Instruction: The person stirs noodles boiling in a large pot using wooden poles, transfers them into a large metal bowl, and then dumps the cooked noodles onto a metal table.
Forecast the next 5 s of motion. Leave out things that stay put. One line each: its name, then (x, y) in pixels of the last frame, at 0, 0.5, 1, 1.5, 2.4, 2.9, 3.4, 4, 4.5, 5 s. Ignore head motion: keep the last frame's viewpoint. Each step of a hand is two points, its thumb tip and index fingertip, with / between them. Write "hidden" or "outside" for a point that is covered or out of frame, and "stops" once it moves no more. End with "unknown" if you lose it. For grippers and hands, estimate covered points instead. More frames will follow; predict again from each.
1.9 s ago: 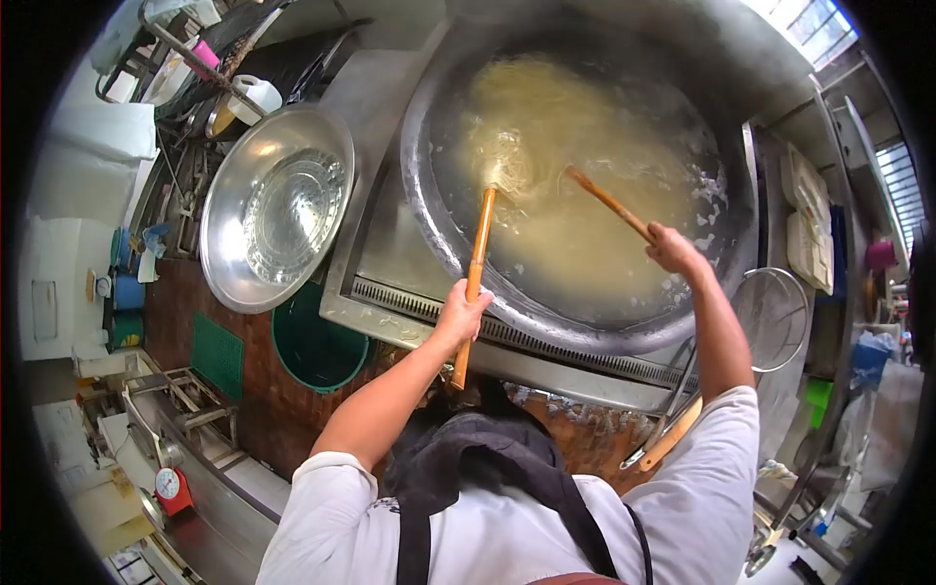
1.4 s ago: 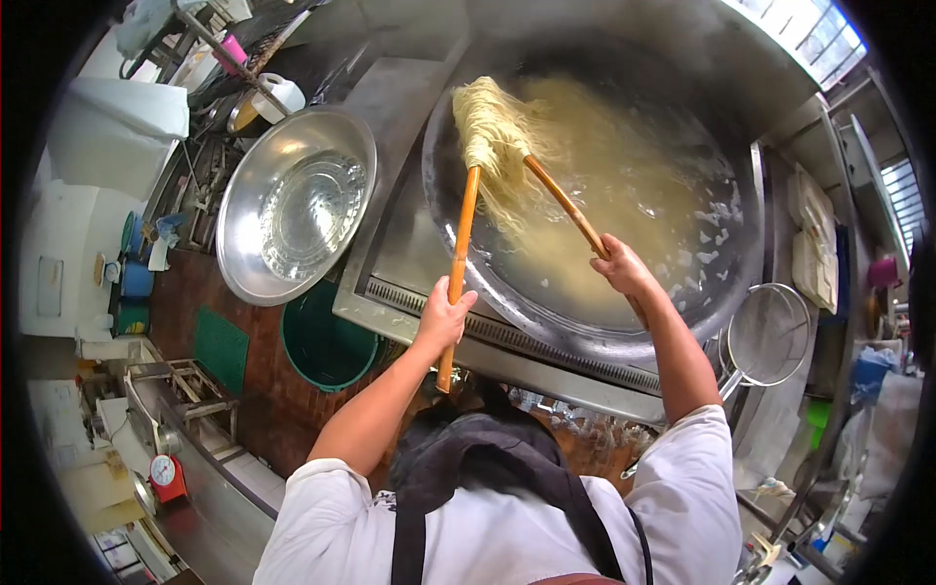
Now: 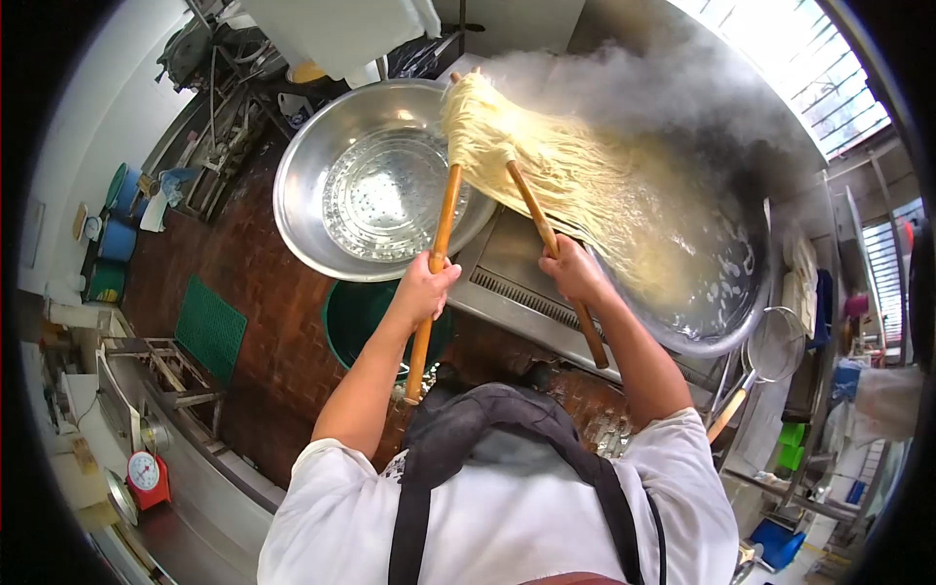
light wooden pole: (443, 234) (387, 270) (472, 238) (609, 262) (407, 263) (365, 257) (607, 299) (531, 250) (385, 242) (301, 303)
darker wooden pole: (538, 219) (618, 234) (770, 262) (682, 253) (529, 240) (741, 285) (720, 304) (616, 259) (468, 244) (636, 295)
batch of yellow noodles: (556, 168) (551, 191) (623, 204) (564, 196) (520, 182) (533, 199) (533, 199) (524, 178) (504, 174) (535, 189)
left hand: (459, 265)/(447, 267) (380, 310)/(370, 301) (434, 342)/(418, 326) (621, 271)/(610, 275) (427, 277)/(416, 282) (315, 365)/(307, 341) (618, 305)/(605, 311) (545, 274)/(531, 274) (405, 248)/(397, 258) (273, 358)/(264, 345)
right hand: (546, 260)/(555, 256) (644, 250)/(639, 246) (797, 304)/(799, 295) (690, 274)/(693, 275) (546, 257)/(547, 256) (767, 343)/(770, 335) (727, 320)/(726, 318) (613, 294)/(618, 292) (465, 263)/(474, 255) (681, 330)/(677, 320)

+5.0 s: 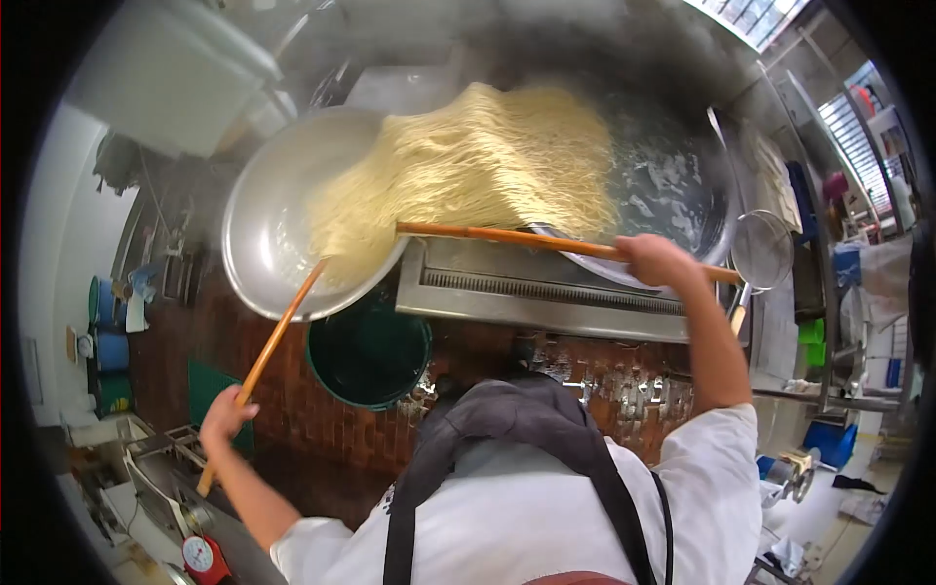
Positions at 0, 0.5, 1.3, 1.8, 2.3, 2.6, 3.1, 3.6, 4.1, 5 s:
light wooden pole: (265, 355) (522, 258) (513, 206) (356, 274) (305, 335) (264, 343) (460, 275) (383, 268) (321, 340) (462, 320)
darker wooden pole: (573, 247) (707, 155) (612, 189) (513, 220) (522, 242) (706, 218) (604, 233) (484, 241) (472, 251) (616, 265)
batch of yellow noodles: (461, 173) (461, 173) (466, 168) (424, 172) (427, 189) (427, 189) (429, 179) (397, 188) (379, 210) (398, 202)
left hand: (255, 412)/(245, 403) (533, 294)/(520, 301) (528, 230)/(514, 233) (382, 306)/(373, 312) (318, 372)/(307, 370) (258, 445)/(245, 431) (475, 301)/(462, 304) (406, 298)/(398, 302) (339, 344)/(326, 343) (470, 351)/(456, 346)
right hand: (634, 268)/(627, 259) (720, 169)/(718, 165) (635, 218)/(635, 213) (542, 254)/(546, 245) (562, 253)/(562, 250) (737, 263)/(734, 246) (617, 258)/(617, 249) (506, 286)/(510, 268) (510, 266)/(506, 257) (638, 295)/(640, 299)

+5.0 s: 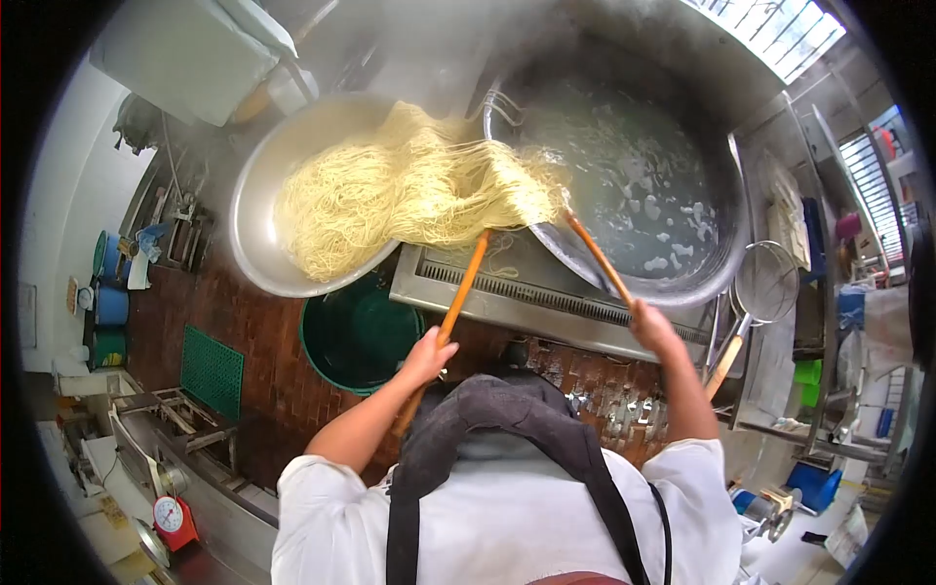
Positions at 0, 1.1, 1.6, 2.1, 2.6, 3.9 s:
light wooden pole: (452, 314) (205, 344) (457, 254) (332, 248) (196, 338) (303, 292)
darker wooden pole: (614, 278) (621, 236) (594, 236) (459, 219) (611, 210) (549, 262)
batch of yellow noodles: (402, 190) (402, 190) (378, 187) (363, 191) (357, 197) (357, 197)
left hand: (456, 346)/(443, 340) (207, 404)/(194, 380) (466, 282)/(449, 274) (362, 270)/(355, 278) (206, 400)/(190, 369) (318, 305)/(310, 311)
right hand: (633, 311)/(635, 316) (665, 293)/(665, 272) (612, 270)/(612, 262) (507, 261)/(508, 255) (648, 270)/(646, 241) (575, 327)/(590, 317)

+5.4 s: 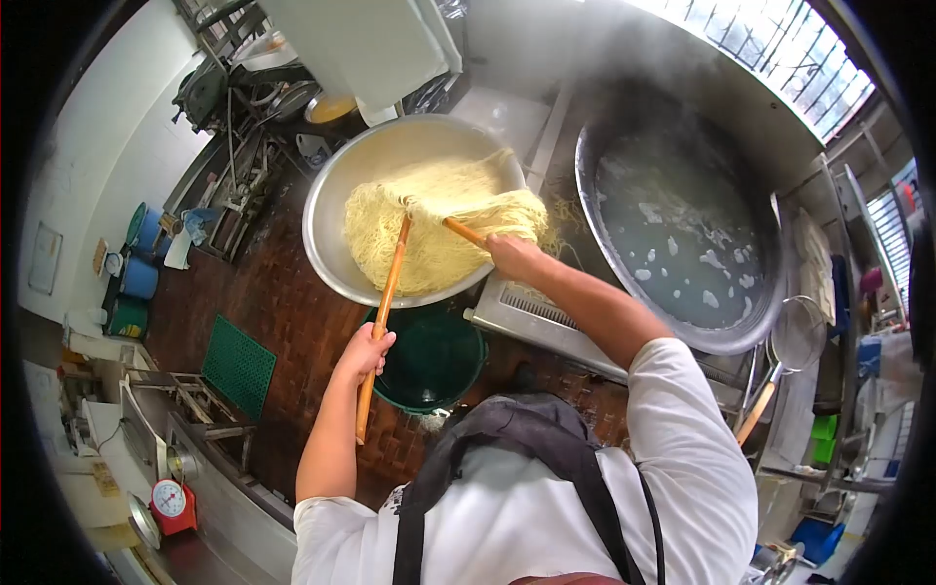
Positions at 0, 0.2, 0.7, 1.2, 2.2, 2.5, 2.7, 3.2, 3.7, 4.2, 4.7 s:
light wooden pole: (383, 310) (369, 312) (351, 367) (411, 369) (429, 323) (436, 320) (391, 284) (370, 342) (359, 375) (530, 345) (651, 399)
darker wooden pole: (494, 247) (468, 216) (634, 271) (636, 331) (609, 321) (575, 300) (566, 248) (588, 278) (597, 321) (715, 361) (700, 430)
left hand: (395, 334)/(385, 338) (379, 342)/(371, 342) (328, 423)/(321, 400) (388, 429)/(379, 407) (434, 364)/(427, 360) (443, 353)/(435, 351) (403, 318)/(397, 315) (377, 382)/(377, 374) (365, 392)/(370, 385) (452, 436)/(461, 389) (635, 421)/(634, 401)
right hand: (497, 252)/(497, 247) (484, 235)/(487, 232) (664, 308)/(652, 275) (655, 375)/(660, 368) (634, 395)/(641, 382) (584, 341)/(591, 331) (581, 299)/(588, 290) (618, 338)/(623, 321) (620, 382)/(628, 365) (677, 434)/(674, 436) (699, 431)/(694, 440)

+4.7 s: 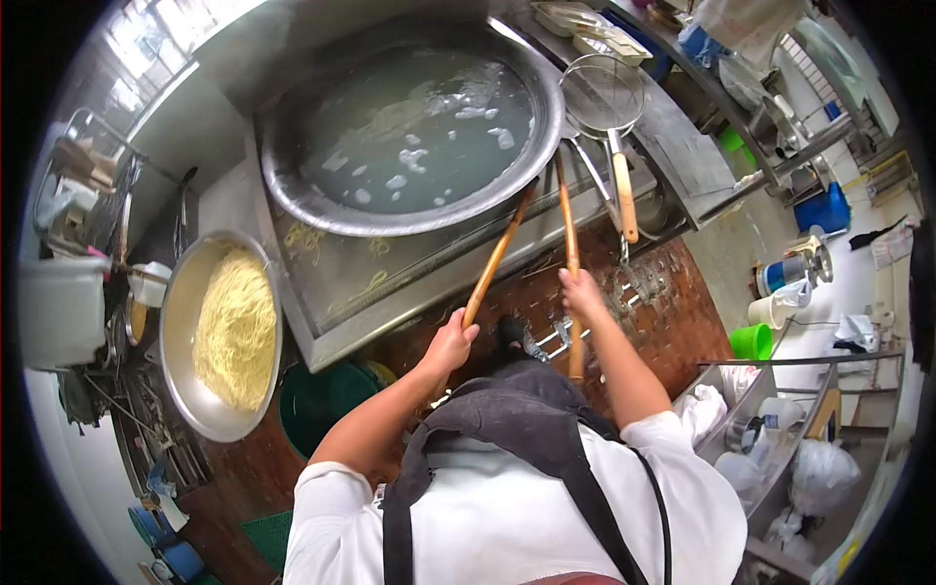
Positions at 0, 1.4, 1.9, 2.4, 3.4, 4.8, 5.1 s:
light wooden pole: (480, 292) (560, 210) stops
darker wooden pole: (572, 263) (567, 200) stops
wooden-handled mesh strainer: (613, 135) (592, 146) (589, 139) (596, 132) stops
all-metal wire skimmer: (584, 155) (676, 119) (636, 81) (488, 47) (386, 181) (489, 54) (491, 126)
left hand: (475, 329)/(464, 312) (613, 211)/(591, 191) (611, 205)/(592, 190) (486, 235)/(480, 237) (405, 332)/(405, 326) (390, 315)/(388, 313) (380, 329)/(378, 326)
right hand: (560, 271)/(565, 282) (663, 186)/(670, 190) (651, 162)/(653, 154) (518, 78)/(523, 74) (443, 227)/(452, 224) (520, 85)/(525, 80) (545, 163)/(544, 160)

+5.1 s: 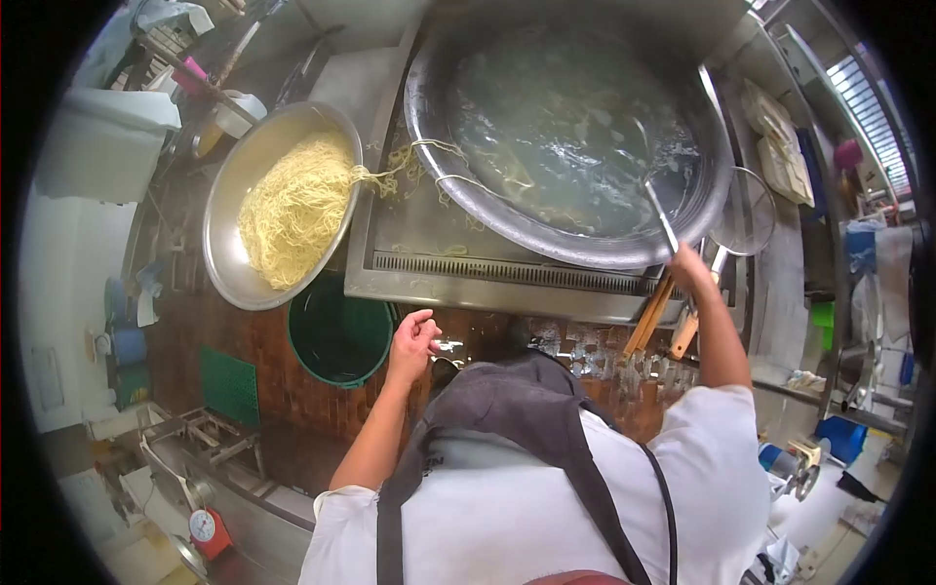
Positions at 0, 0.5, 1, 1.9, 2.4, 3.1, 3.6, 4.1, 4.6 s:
all-metal wire skimmer: (649, 187) (509, 198) (259, 170) (685, 111) (625, 103) (528, 164) (475, 167) (277, 177) (455, 101)
left hand: (432, 321)/(431, 314) (414, 345)/(415, 332) (380, 364)/(382, 350) (424, 309)/(426, 304) (437, 200)/(430, 186) (443, 199)/(440, 198) (346, 216)/(339, 197) (341, 373)/(337, 364) (359, 335)/(355, 324)
right hand: (671, 262)/(673, 258) (511, 295)/(516, 294) (380, 252)/(370, 217) (676, 200)/(693, 193) (635, 144)/(638, 142) (553, 266)/(557, 257) (499, 282)/(505, 276) (392, 256)/(379, 220) (521, 238)/(526, 208)

